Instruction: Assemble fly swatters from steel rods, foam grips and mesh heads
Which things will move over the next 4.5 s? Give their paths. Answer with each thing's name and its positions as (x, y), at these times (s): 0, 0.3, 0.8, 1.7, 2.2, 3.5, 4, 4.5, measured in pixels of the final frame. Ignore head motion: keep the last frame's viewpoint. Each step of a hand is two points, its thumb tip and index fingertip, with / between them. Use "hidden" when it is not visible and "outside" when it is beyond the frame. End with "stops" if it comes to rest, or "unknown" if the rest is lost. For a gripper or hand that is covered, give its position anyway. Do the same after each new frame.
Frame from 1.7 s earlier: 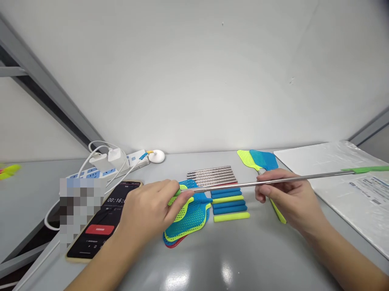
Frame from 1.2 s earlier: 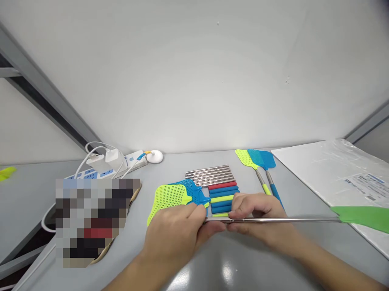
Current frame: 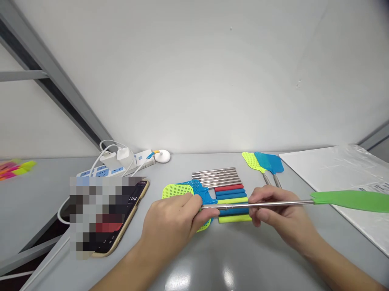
green fly swatter: (286, 203) (280, 199) (267, 199) (247, 205) (286, 168) (261, 178) (253, 179) (253, 179)
yellow foam grip: (235, 218) (235, 218) (235, 218) (235, 218) (235, 218) (235, 218) (236, 223) (230, 225)
left hand: (216, 212)/(192, 220) (217, 213)/(193, 221) (214, 209)/(194, 218) (219, 210)/(201, 222) (231, 236)/(234, 204) (217, 217)/(223, 213) (228, 231)/(224, 231) (230, 237)/(224, 232)
right hand: (255, 212)/(251, 205) (259, 206)/(253, 208) (252, 209)/(248, 198) (260, 195)/(233, 191) (261, 181)/(258, 194) (256, 178)/(263, 185) (225, 169)/(225, 173) (212, 167)/(212, 172)

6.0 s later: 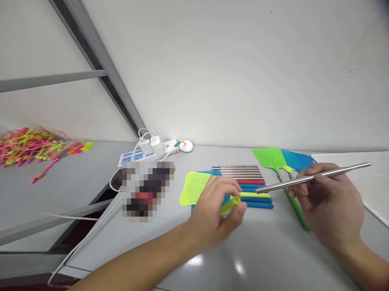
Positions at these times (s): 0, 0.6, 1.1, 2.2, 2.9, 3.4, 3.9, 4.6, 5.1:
yellow foam grip: (230, 206) (239, 201) (237, 200) (225, 199) (230, 210) (200, 158) (187, 151) (193, 161) (225, 188)
telescopic steel rod: hidden (283, 184) (289, 194) (246, 201) (249, 209) (219, 147) (200, 140) (209, 146) (243, 181)
yellow mesh swatter head: (195, 188) (195, 188) (195, 188) (195, 188) (195, 188) (195, 188) (182, 199) (236, 178) (345, 167)
left hand: (243, 206)/(242, 201) (247, 208)/(243, 200) (245, 207)/(241, 200) (216, 179)/(224, 183) (234, 206)/(238, 203) (206, 162)/(198, 166) (192, 154)/(192, 156) (200, 163)/(202, 167) (229, 192)/(227, 197)

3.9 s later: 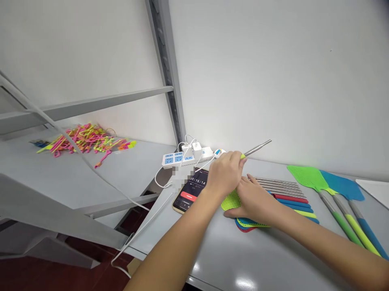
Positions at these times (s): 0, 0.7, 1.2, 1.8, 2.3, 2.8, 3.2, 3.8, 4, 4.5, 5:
yellow foam grip: (242, 157) (250, 166) (273, 196) (275, 198) (276, 198) (273, 194) stops
telescopic steel rod: (257, 148) (266, 154) (293, 192) (296, 196) (297, 197) (294, 193) stops
yellow mesh swatter head: (231, 200) (304, 186) outside (356, 188) (330, 191) (336, 184) (339, 183) (347, 182) (346, 183) (334, 183) (334, 184)
left hand: (245, 160)/(241, 162) (256, 168)/(253, 173) (282, 200)/(278, 205) (282, 202)/(273, 208) (283, 202)/(272, 209) (281, 199)/(270, 206) (278, 198)/(268, 205) (278, 200)/(270, 204) (278, 200)/(271, 199) stops
right hand: (228, 212)/(225, 183) (288, 195)/(303, 152) outside outside/(367, 170) (355, 183)/(350, 193) (366, 183)/(350, 185) (371, 183)/(353, 178) (383, 184)/(364, 177) (380, 184)/(358, 179) (357, 183)/(346, 187) (358, 183)/(348, 187)

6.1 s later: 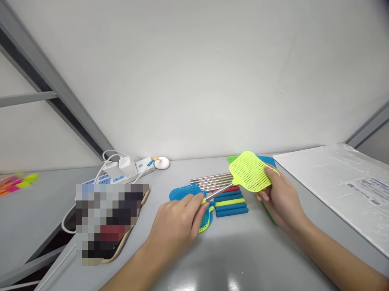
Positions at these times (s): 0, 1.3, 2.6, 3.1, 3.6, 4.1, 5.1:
yellow foam grip: (203, 201) hidden hidden hidden (146, 234) (160, 240) (106, 189)
telescopic steel rod: (219, 192) (229, 207) (218, 200) (223, 213) (228, 196) (243, 207) (223, 170)
yellow mesh swatter head: (251, 171) (258, 171) (250, 174) (259, 194) (278, 175) (313, 183) (362, 146)
left hand: (204, 206)/(203, 203) (221, 215)/(226, 234) (210, 213)/(207, 217) (219, 219)/(216, 225) (206, 211)/(200, 218) (214, 217)/(212, 227) (158, 184)/(153, 192)
right hand: (264, 167)/(258, 170) (242, 185)/(254, 204) (228, 201)/(225, 215) (225, 207)/(237, 227) (250, 180)/(257, 199) (227, 207)/(231, 216) (312, 145)/(307, 154)

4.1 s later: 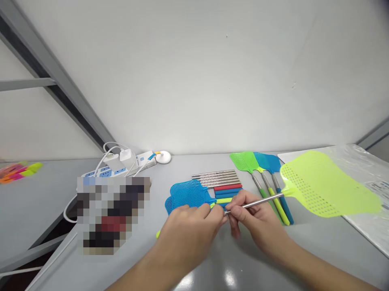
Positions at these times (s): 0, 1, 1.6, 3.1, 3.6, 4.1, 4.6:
yellow foam grip: (159, 234) (105, 181) (120, 188) (115, 180) (133, 192) (151, 203) (184, 183)
telescopic steel rod: (246, 206) (226, 166) (244, 175) (244, 167) (251, 170) (271, 176) (279, 169)
yellow mesh swatter head: (325, 184) (386, 146) outside outside outside outside outside
left hand: (215, 214)/(212, 224) (158, 178)/(154, 185) (182, 179)/(174, 188) (173, 170)/(165, 180) (182, 179)/(168, 189) (207, 194)/(194, 194) (188, 186)/(169, 191)
right hand: (230, 206)/(233, 214) (323, 143)/(317, 153) (274, 164)/(259, 172) (326, 145)/(321, 155) (294, 153)/(285, 161) (260, 172)/(248, 181) (268, 168)/(263, 169)

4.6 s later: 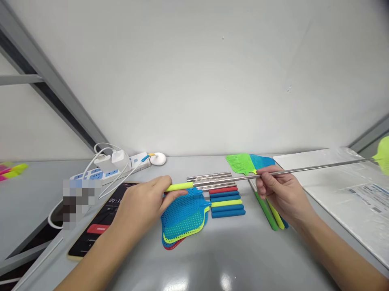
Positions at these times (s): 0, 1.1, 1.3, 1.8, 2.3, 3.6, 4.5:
yellow foam grip: (177, 187) (193, 206) (200, 209) (177, 192) (197, 211) (183, 197) (189, 197)
telescopic steel rod: (274, 174) (278, 196) (285, 201) (261, 183) (269, 205) (248, 189) (239, 181)
yellow mesh swatter head: (383, 155) (372, 188) (381, 195) (355, 169) (367, 195) (343, 167) (309, 160)
left hand: (182, 191)/(162, 196) (201, 209)/(181, 217) (205, 213)/(184, 221) (183, 195)/(162, 205) (206, 214)/(182, 224) (193, 202)/(173, 212) (198, 197)/(179, 214)
right hand: (263, 173)/(258, 173) (239, 206)/(245, 204) (234, 214)/(239, 209) (259, 184)/(259, 180) (235, 215)/(240, 209) (301, 179)/(260, 180) (308, 160)/(294, 164)

